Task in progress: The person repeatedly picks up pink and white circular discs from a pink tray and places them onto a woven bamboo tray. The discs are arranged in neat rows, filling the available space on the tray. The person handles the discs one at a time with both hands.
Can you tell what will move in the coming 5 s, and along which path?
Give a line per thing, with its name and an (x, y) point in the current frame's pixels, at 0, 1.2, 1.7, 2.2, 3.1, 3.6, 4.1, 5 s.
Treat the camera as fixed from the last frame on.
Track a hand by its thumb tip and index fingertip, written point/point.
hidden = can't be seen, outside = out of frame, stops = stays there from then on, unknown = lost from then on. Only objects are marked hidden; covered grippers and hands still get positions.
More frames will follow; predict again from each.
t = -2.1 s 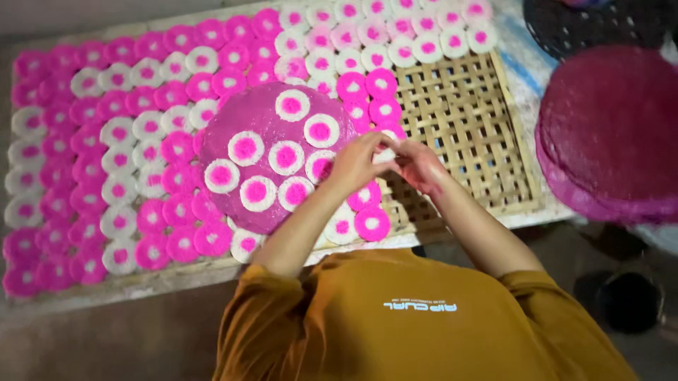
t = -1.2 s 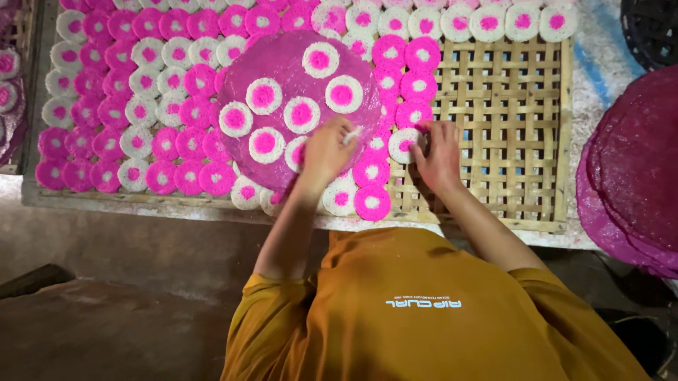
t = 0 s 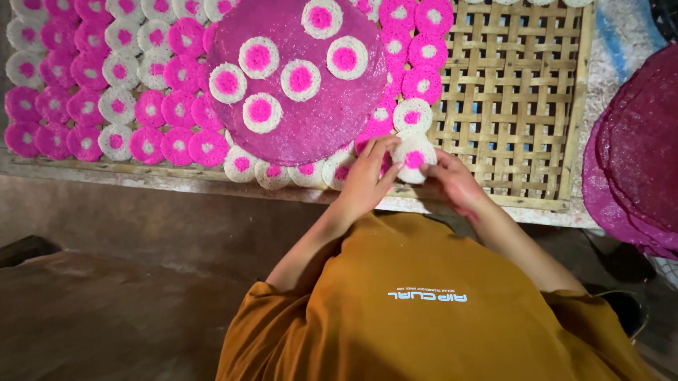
white disc with pink center: (346, 58) (434, 51) (462, 11) (465, 3) (459, 2) stops
white disc with pink center: (321, 18) (321, 18) (328, 16) outside (494, 4) stops
white disc with pink center: (301, 79) (301, 79) (301, 79) (301, 79) (307, 72) (505, 12) (511, 20) (525, 6)
white disc with pink center: (258, 57) (258, 57) (258, 57) (258, 57) (258, 57) (258, 57) (258, 57) (401, 11)
left hand: (399, 165)/(395, 142) (419, 69)/(414, 49) (322, 20)/(306, 7) outside (304, 63)/(299, 37) (503, 2)/outside outside outside
right hand: (423, 164)/(414, 154) (443, 53)/(432, 44) (461, 16)/(470, 1) (467, 6)/outside (500, 8)/outside (522, 5)/outside (510, 23)/(535, 4) (441, 22)/(426, 21)

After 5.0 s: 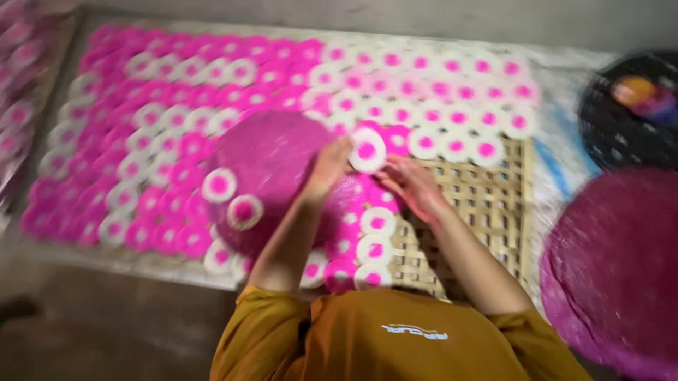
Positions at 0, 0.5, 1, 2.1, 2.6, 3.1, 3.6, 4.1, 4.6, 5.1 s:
white disc with pink center: (367, 150) (523, 138) (516, 148) stops
white disc with pink center: (245, 212) (254, 209) (258, 201) (417, 162) stops
white disc with pink center: (219, 185) (219, 185) (219, 185) (219, 184) (385, 178) (443, 163) (444, 171) stops
round pink mesh sheet: (275, 182) (275, 182) (275, 182) (275, 182) (275, 182) (275, 182) (275, 182) (260, 186) (447, 205) (620, 296)
white disc with pink center: hidden hidden hidden hidden hidden hidden hidden hidden (299, 183) (322, 173)
left hand: (352, 140)/(363, 138) (256, 192)/(234, 183) (265, 202)/(252, 198) (226, 192)/(216, 188) (362, 172)/(367, 170) (432, 160)/(433, 148) (349, 209)/(346, 186) (318, 205)/(328, 194) (447, 297)/(453, 258) (315, 177)/(304, 168)
right hand: (399, 165)/(388, 161) (530, 136)/(540, 127) (473, 155)/(481, 142) (419, 167)/(431, 150) (402, 182)/(396, 174) (447, 163)/(458, 150) (370, 199)/(369, 190) (385, 205)/(383, 198) (496, 230)/(516, 204) (665, 305)/outside

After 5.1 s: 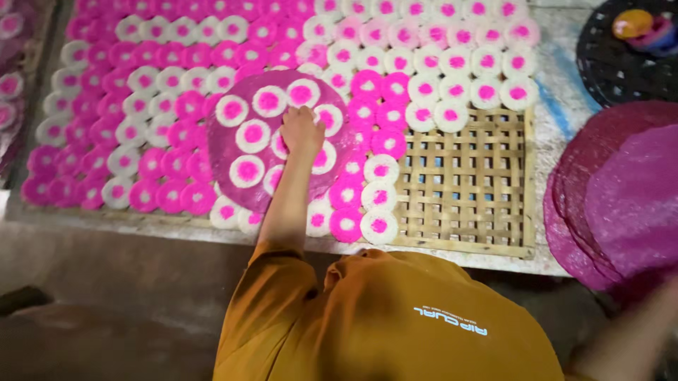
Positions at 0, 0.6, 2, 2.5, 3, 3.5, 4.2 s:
white disc with pink center: (327, 120) (410, 143) (405, 128) stops
white disc with pink center: (321, 158) hidden (409, 161) stops
white disc with pink center: (276, 180) (276, 180) (276, 180) (319, 173) (404, 194) (392, 189) hidden
white disc with pink center: (283, 143) (283, 143) (283, 143) (283, 143) (283, 143) (278, 134) (403, 191)
left hand: (320, 126)/(310, 116) (337, 134)/(328, 113) (356, 154)/(357, 138) (323, 180)/(318, 169) (390, 194)/(390, 179) (271, 141)/(266, 124) (395, 193)/(393, 174)
right hand: (651, 209)/(673, 199) (413, 143)/(410, 136) (418, 159)/(425, 135) (364, 189)/(355, 186) (409, 193)/(412, 176) (400, 181)/(405, 161) (417, 190)/(411, 178)

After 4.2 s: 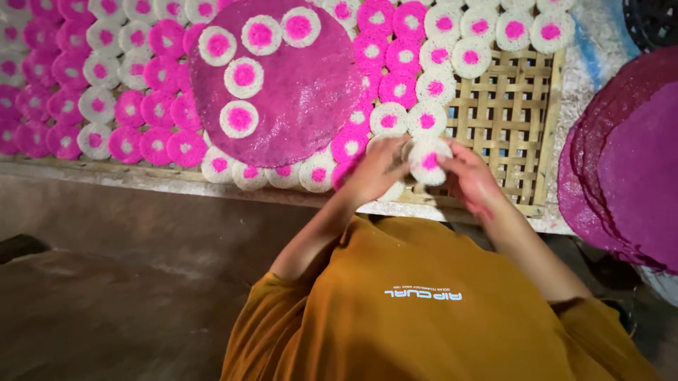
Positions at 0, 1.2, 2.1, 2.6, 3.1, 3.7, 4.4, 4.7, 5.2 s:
round pink mesh sheet: (278, 80) (367, 134) stops
white disc with pink center: (429, 161) (368, 193) stops
white disc with pink center: (300, 26) (414, 97) (483, 61) (491, 65) stops
white disc with pink center: (262, 35) (373, 88) (386, 82) (469, 86) (507, 70) (529, 66) stops
white disc with pink center: (217, 45) (333, 77) (328, 82) (328, 82) (328, 82) (413, 85) (465, 96) (457, 96) (457, 96)
white disc with pink center: (244, 77) (343, 120) (336, 121) (336, 121) (336, 121) (336, 121) (351, 114) (467, 115) (489, 94)
white disc with pink center: (238, 119) (319, 158) stops
left hand: (421, 164)/(418, 142) (428, 165)/(434, 138) (382, 85)/(374, 71) (466, 97)/(463, 76) (299, 100)/(276, 93) (403, 103)/(397, 77) (355, 118)/(350, 113) (459, 97)/(457, 78) (476, 87)/(476, 70)
right hand: (441, 158)/(433, 144) (486, 136)/(491, 123) (490, 65)/(492, 60) (476, 81)/(457, 87) (503, 73)/(516, 59) (435, 92)/(417, 95) (456, 96)/(470, 80) (477, 108)/(467, 101) (488, 94)/(506, 74)

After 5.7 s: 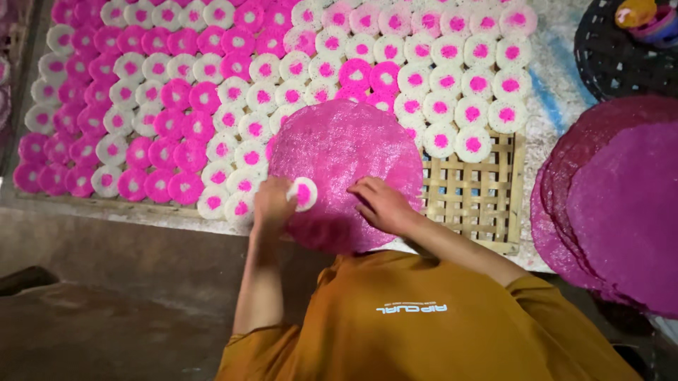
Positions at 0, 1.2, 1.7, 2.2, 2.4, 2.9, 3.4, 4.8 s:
round pink mesh sheet: (345, 176) (411, 186) outside hidden hidden hidden hidden hidden
white disc with pink center: (303, 194) (471, 131) stops
round pink mesh sheet with print: hidden hidden hidden hidden hidden outside outside (202, 207)
white disc with pink center: hidden hidden hidden hidden hidden outside outside (226, 224)
white disc with pink center: hidden hidden hidden hidden hidden outside outside (206, 203)
white disc with pink center: hidden hidden hidden hidden hidden outside (9, 145) (225, 236)
white disc with pink center: hidden hidden hidden hidden hidden outside outside (186, 179)
white disc with pink center: hidden hidden hidden hidden hidden outside outside (180, 164)
white disc with pink center: hidden hidden hidden hidden hidden outside outside (158, 166)
white disc with pink center: hidden hidden hidden hidden hidden outside outside (172, 194)
white disc with pink center: hidden hidden hidden hidden hidden outside outside (188, 197)
white disc with pink center: hidden hidden hidden hidden hidden outside outside (196, 229)
left hand: (297, 194)/(291, 179) (452, 222)/(466, 192) (427, 264)/(421, 236) (246, 299)/(233, 281) (129, 316)/(110, 304) outside outside (147, 174)/(152, 153)
right hand: (356, 207)/(350, 193) (496, 165)/(479, 163) outside (412, 168)/(422, 154) (264, 172)/(265, 156) (33, 141)/(31, 134) (13, 98)/(7, 88) (290, 180)/(284, 170)

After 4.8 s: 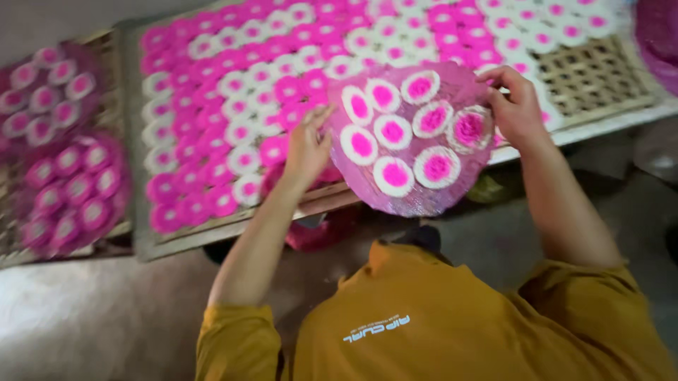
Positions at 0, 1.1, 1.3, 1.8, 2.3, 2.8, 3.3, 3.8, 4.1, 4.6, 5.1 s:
round pink mesh sheet with print: (411, 138) (424, 101) stops
white disc with pink center: (469, 128) (526, 89) (515, 88) stops
white disc with pink center: (432, 119) (456, 108) (454, 110) (510, 105) (521, 118) stops
white disc with pink center: (436, 167) (453, 128) (453, 128) (453, 128) (438, 143) (532, 138) stops
white disc with pink center: (421, 87) (494, 41) (494, 41) (494, 41) (494, 41) (494, 41) (486, 50) (530, 71) (542, 83) (550, 73) (536, 85)
white disc with pink center: (382, 95) (438, 54) (438, 54) (438, 54) (438, 54) (438, 54) (438, 54) (438, 54) (432, 58) (449, 52) (578, 60)
white disc with pink center: (358, 105) (394, 71) (394, 71) (394, 71) (394, 71) (394, 71) (394, 71) (394, 71) (394, 71) (394, 71) (388, 72)
white disc with pink center: (359, 145) (386, 99) stops
white disc with pink center: (393, 131) (418, 97) stops
white disc with pink center: (393, 176) (402, 126) stops
left hand: (328, 132)/(333, 106) (446, 113)/(441, 100) (444, 111)/(438, 99) (518, 111)/(507, 97) (428, 143)/(425, 129) (526, 125)/(518, 107) (464, 75)/(456, 61) (522, 87)/(511, 77) (425, 66)/(413, 47) (442, 68)/(433, 67) (397, 75)/(376, 58)
right hand: (487, 93)/(480, 83) (539, 80)/(531, 81) (519, 87)/(520, 79) (522, 99)/(502, 107) (524, 117)/(528, 100) (534, 142)/(519, 139) (540, 130)/(557, 102) (528, 89)/(507, 93) (537, 87)/(535, 77) (548, 73)/(560, 54) (569, 72)/(572, 60)

